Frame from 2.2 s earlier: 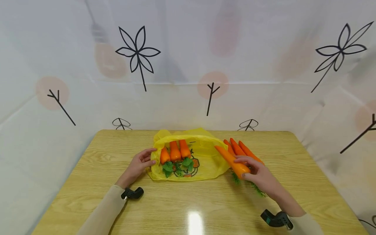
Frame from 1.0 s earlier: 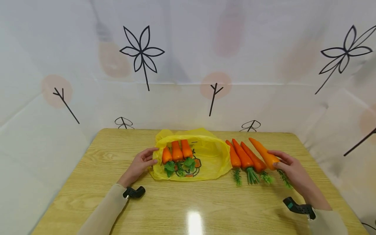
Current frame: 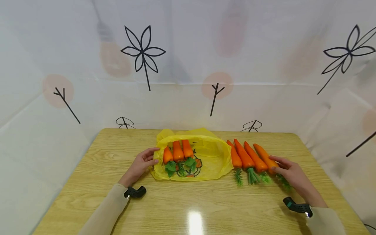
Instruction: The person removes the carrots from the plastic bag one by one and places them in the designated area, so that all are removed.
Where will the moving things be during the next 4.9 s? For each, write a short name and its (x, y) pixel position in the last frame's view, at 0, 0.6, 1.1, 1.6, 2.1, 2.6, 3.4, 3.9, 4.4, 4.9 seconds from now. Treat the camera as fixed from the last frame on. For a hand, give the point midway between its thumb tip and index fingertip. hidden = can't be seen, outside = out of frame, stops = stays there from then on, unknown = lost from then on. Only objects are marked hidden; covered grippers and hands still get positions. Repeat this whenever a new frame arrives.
right hand: (276, 162) (274, 161) (278, 159) (277, 156) (261, 156) (241, 161) (213, 159) (204, 156) (195, 151) (193, 152)

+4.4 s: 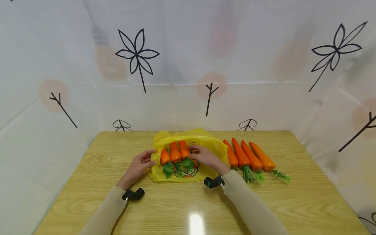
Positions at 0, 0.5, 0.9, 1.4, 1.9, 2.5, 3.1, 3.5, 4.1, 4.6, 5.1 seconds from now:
orange carrot with dark leaves: (184, 149) (184, 149) (185, 150) (186, 150) (187, 149) (195, 152) (209, 158) (219, 162) (232, 164) (245, 162) (259, 153)
right hand: (192, 151) (190, 152) (190, 154) (191, 155) (193, 152) (202, 156) (217, 164) (228, 167) (244, 168) (258, 166) (271, 157)

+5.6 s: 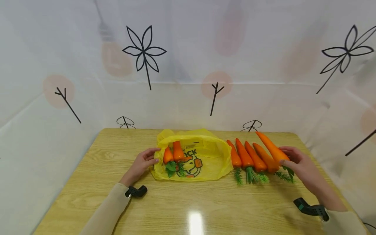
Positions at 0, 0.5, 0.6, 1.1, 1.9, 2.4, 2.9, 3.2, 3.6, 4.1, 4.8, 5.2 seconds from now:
orange carrot with dark leaves: (274, 150) (280, 152) (281, 152) (277, 156) stops
right hand: (285, 155) (290, 156) (290, 157) (288, 160) (289, 161) (286, 158) (261, 159) (243, 161) (222, 161) (203, 158) (190, 153) (188, 152)

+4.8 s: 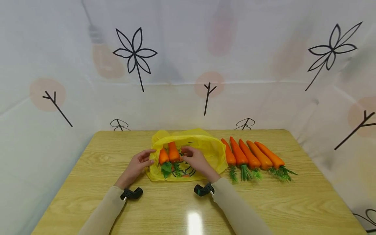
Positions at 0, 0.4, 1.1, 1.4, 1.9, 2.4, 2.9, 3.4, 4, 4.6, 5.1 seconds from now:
glossy deep-orange carrot: (173, 151) (173, 151) (173, 151) (173, 151) (172, 151) (174, 151) (178, 152) (187, 153) (203, 156) (228, 163) (246, 158)
right hand: (186, 153) (183, 152) (179, 153) (179, 153) (179, 154) (183, 153) (189, 154) (199, 156) (218, 158) (245, 165) (263, 160)

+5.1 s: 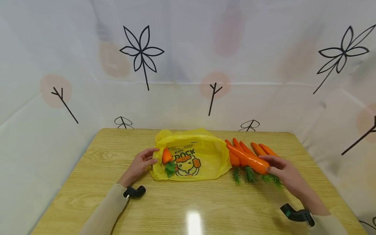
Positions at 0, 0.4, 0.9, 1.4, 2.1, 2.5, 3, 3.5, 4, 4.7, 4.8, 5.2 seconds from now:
glossy deep-orange carrot: (250, 161) (265, 155) (279, 152) (287, 156) (283, 158) stops
right hand: (267, 163) (282, 158) (296, 156) (302, 160) (299, 163) (299, 163) (301, 159) (284, 154) (259, 158) (215, 164) (209, 165) (190, 164)

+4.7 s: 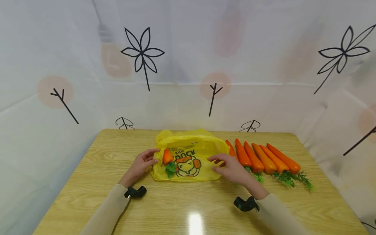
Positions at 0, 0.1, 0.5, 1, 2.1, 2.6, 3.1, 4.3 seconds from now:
orange carrot with broad leaves: (167, 156) (167, 156) (167, 156) (167, 156) (168, 157) (168, 157) (168, 158) (177, 153)
right hand: (216, 165) (209, 166) (190, 164) (178, 159) (172, 158) (171, 161) (172, 161) (186, 156)

